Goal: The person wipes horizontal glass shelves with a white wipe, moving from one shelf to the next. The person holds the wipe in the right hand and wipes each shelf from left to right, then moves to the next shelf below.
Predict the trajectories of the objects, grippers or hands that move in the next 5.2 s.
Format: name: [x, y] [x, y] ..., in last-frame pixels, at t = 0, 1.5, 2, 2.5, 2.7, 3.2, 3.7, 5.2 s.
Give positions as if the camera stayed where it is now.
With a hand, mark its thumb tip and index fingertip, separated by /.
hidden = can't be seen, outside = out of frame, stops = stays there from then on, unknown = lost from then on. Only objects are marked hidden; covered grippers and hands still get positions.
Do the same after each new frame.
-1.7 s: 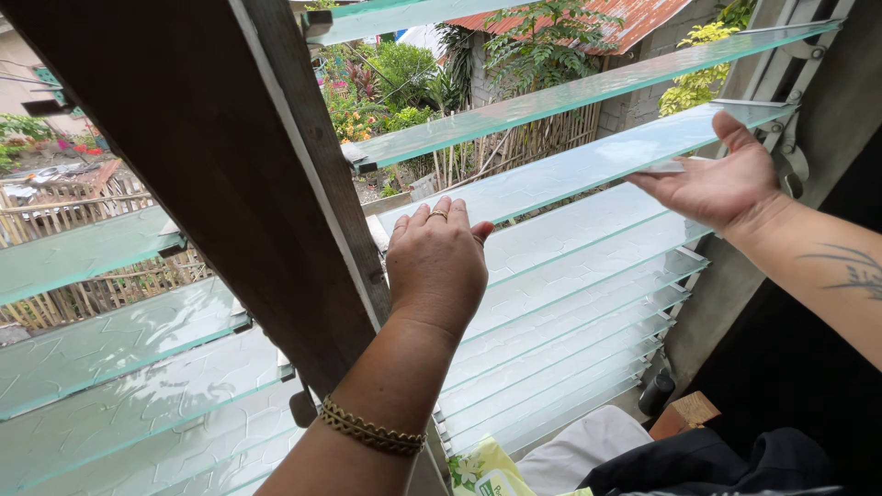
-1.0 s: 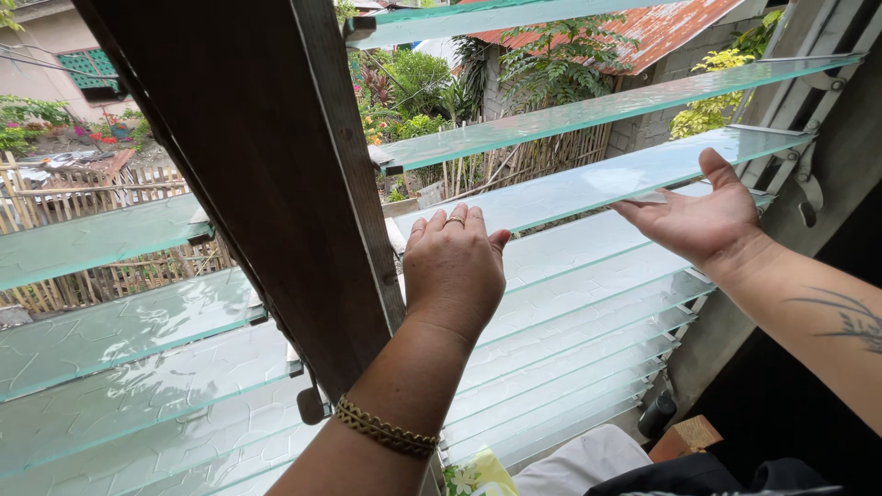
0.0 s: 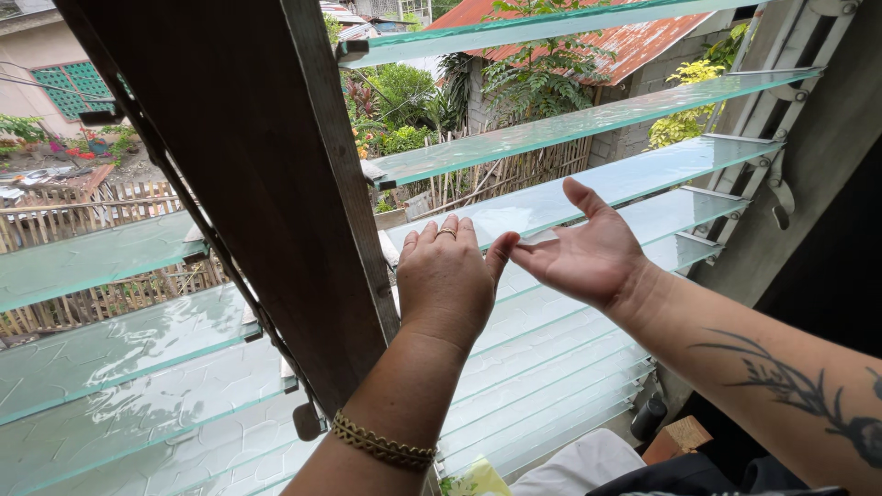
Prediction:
white wipe: [537, 238] hidden [655, 168] [745, 94] [691, 71] [603, 107] [523, 132] [571, 113]
left hand: [515, 238]/[461, 222] [491, 219]/[449, 193] [511, 246]/[461, 214] [500, 257]/[490, 223] [518, 234]/[527, 198] [468, 190]/[443, 134] [464, 196]/[438, 129] [499, 154]/[478, 136]
right hand: [571, 181]/[501, 210] [449, 297]/[431, 251] [650, 213]/[653, 166] [760, 90]/[758, 87] [707, 71]/[702, 72] [633, 146]/[603, 99] [557, 195]/[532, 129] [574, 160]/[574, 116]

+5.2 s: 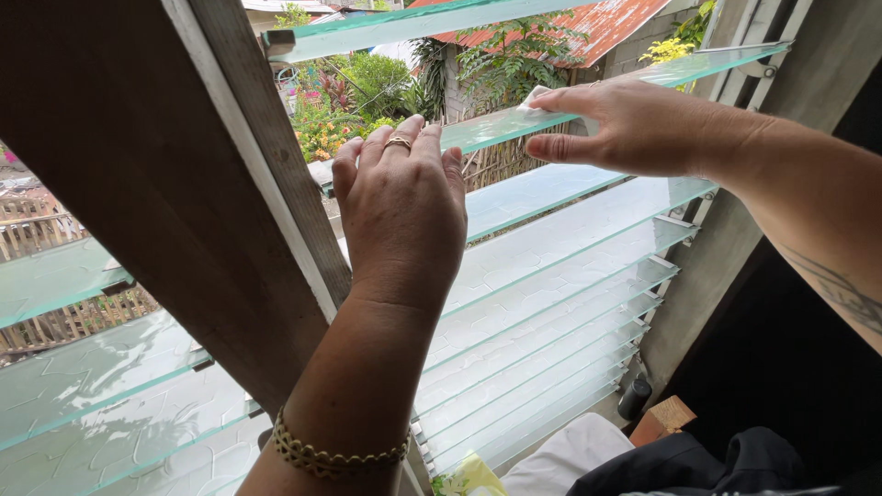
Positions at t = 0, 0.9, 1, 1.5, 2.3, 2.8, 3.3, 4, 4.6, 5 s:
white wipe: [535, 99] [532, 103] [619, 77] [701, 59] [693, 52] [657, 77] [560, 97] [642, 82] [634, 73] [613, 79]
left hand: [456, 150]/[433, 130] [448, 148]/[442, 142] [449, 147]/[441, 144] [443, 148]/[439, 140] [446, 147]/[438, 139] [450, 159]/[444, 144] [430, 160]/[443, 153] [428, 139]/[445, 148] stops
right hand: [540, 151]/[539, 102] [571, 92]/[554, 105] [646, 64]/[660, 75] [681, 48]/[706, 67] [676, 54]/[688, 68] [683, 80]/[689, 74] [582, 96]/[572, 104] [653, 71]/[643, 67] [650, 78]/[642, 74] [627, 88]/[618, 80]

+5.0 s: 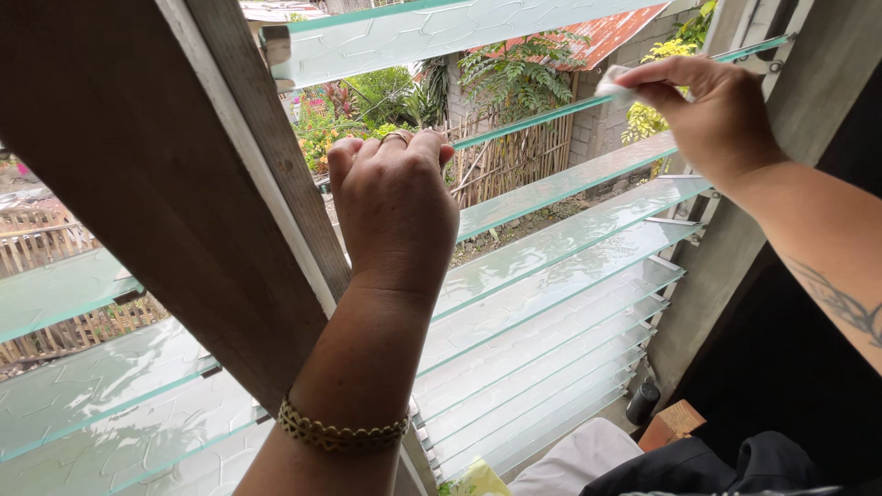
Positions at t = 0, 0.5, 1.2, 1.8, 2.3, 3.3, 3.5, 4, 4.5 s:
white wipe: [615, 83] [712, 74] [732, 61] [771, 51] [675, 83] [570, 121] [595, 113] [621, 104] [549, 130]
left hand: [430, 150]/[446, 155] [432, 148]/[443, 155] [441, 146]/[445, 155] [440, 152]/[447, 161] [440, 148]/[443, 156] [438, 151]/[446, 156] [441, 150]/[446, 157] [440, 148]/[448, 155] [448, 144]/[439, 159]
right hand: [629, 91]/[620, 84] [712, 125]/[704, 125] [685, 74]/[676, 85] [754, 25]/[746, 26] [690, 22]/[618, 71] [651, 51]/[561, 105] [684, 45]/[592, 108] [729, 33]/[637, 89] [614, 52]/[544, 109]

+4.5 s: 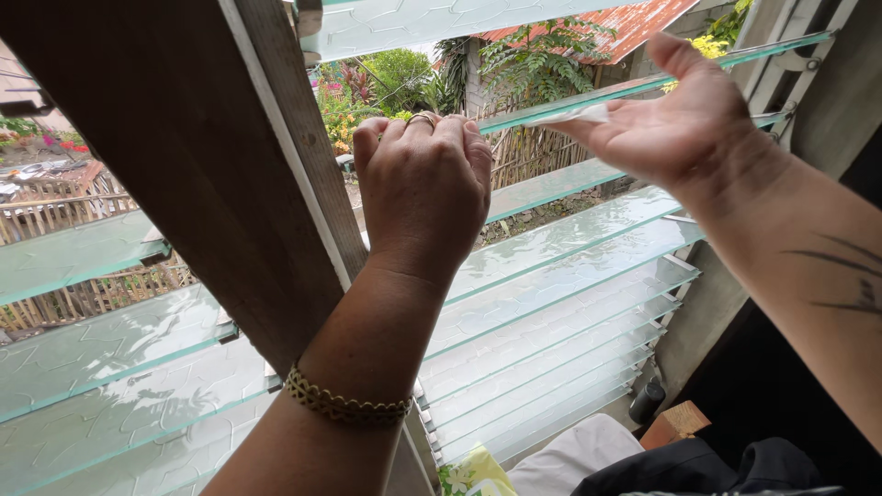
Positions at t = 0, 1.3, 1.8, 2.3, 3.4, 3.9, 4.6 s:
white wipe: [576, 116] hidden [677, 101] [642, 77] [640, 74] [520, 108] hidden
frosted glass louver slat: [579, 101] [592, 96] [575, 98] [578, 100] [580, 99] [513, 115] [597, 96]
right hand: [651, 36]/[572, 94] [531, 51]/[431, 124] [762, 51]/[691, 96] [581, 116]/[658, 65] [665, 54]/[665, 72] [534, 90]/[566, 108] [650, 69]/[702, 72]

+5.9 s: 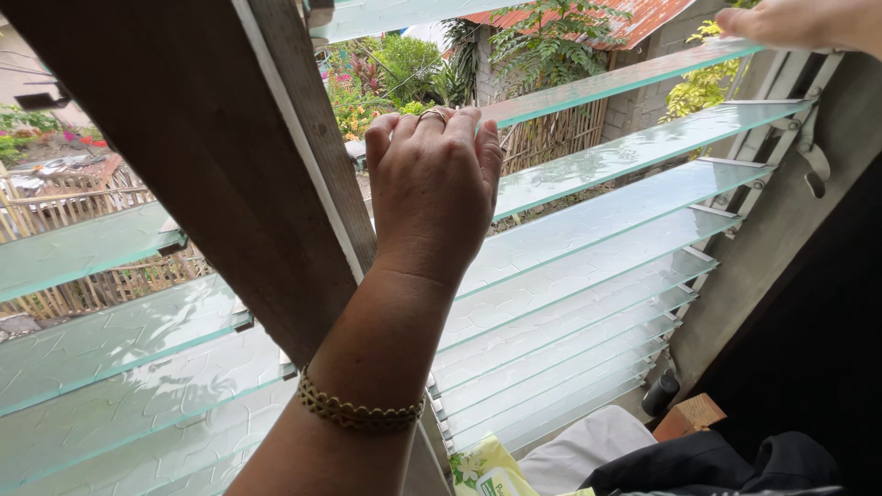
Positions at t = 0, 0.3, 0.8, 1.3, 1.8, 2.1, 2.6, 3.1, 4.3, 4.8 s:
white wipe: hidden [760, 36] [647, 67] [671, 64] [664, 75] outside outside outside outside [550, 104]
frosted glass louver slat: [586, 90] [583, 92] [594, 84] [587, 77] [624, 49] stops
left hand: [493, 123]/[473, 116] [491, 124]/[472, 118] [497, 133]/[476, 112] [486, 166]/[469, 115] [520, 129]/[511, 55] [464, 44]/outside [449, 62]/outside [444, 65]/outside [453, 99]/outside [511, 148]/[521, 80]
right hand: [716, 26]/[748, 24] [726, 23]/[761, 28] [666, 51]/[687, 59] [696, 48]/[670, 58] [676, 79]/[645, 61] outside outside outside outside [573, 116]/[551, 99]

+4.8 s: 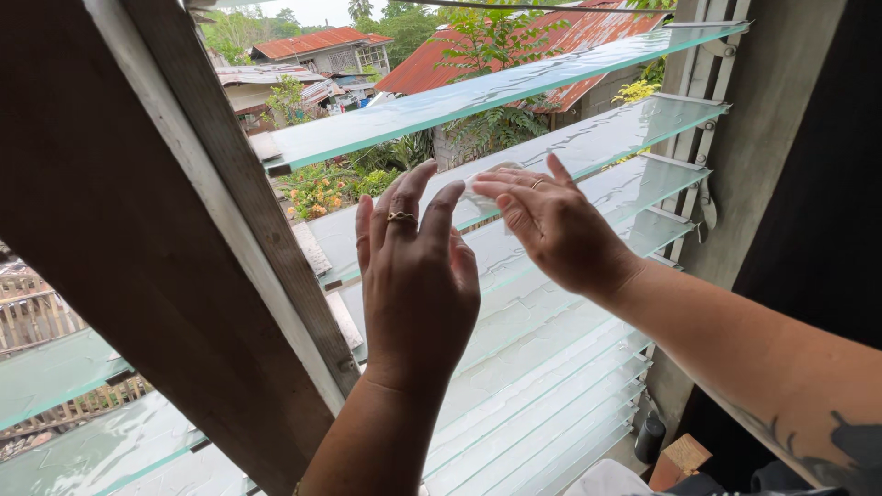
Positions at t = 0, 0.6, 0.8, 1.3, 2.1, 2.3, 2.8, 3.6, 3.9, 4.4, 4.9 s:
white wipe: [488, 190] [562, 151] [604, 122] [526, 144] [441, 188] [555, 159] [531, 182] [675, 125] [611, 145] [600, 136] hidden
frosted glass louver slat: [544, 158] [544, 158] [544, 158] [544, 158] [544, 158] [544, 158] [518, 177] [514, 180] [506, 182] [498, 188] [505, 184]
left hand: [454, 239]/[454, 182] [451, 230]/[431, 198] [450, 228]/[427, 195] [449, 229]/[426, 193] [441, 241]/[402, 172] [441, 248]/[406, 178] [431, 241]/[424, 206] [428, 217]/[428, 221] [429, 211]/[425, 222] stops
right hand: [509, 200]/[488, 185] [578, 146]/[573, 134] [613, 116]/[606, 117] [520, 147]/[519, 136] [445, 229]/[425, 212] [576, 160]/[552, 154] [550, 187]/[531, 176] [689, 122]/[676, 101] [627, 125]/[577, 119] [603, 130]/[541, 132] [682, 109]/[605, 108]

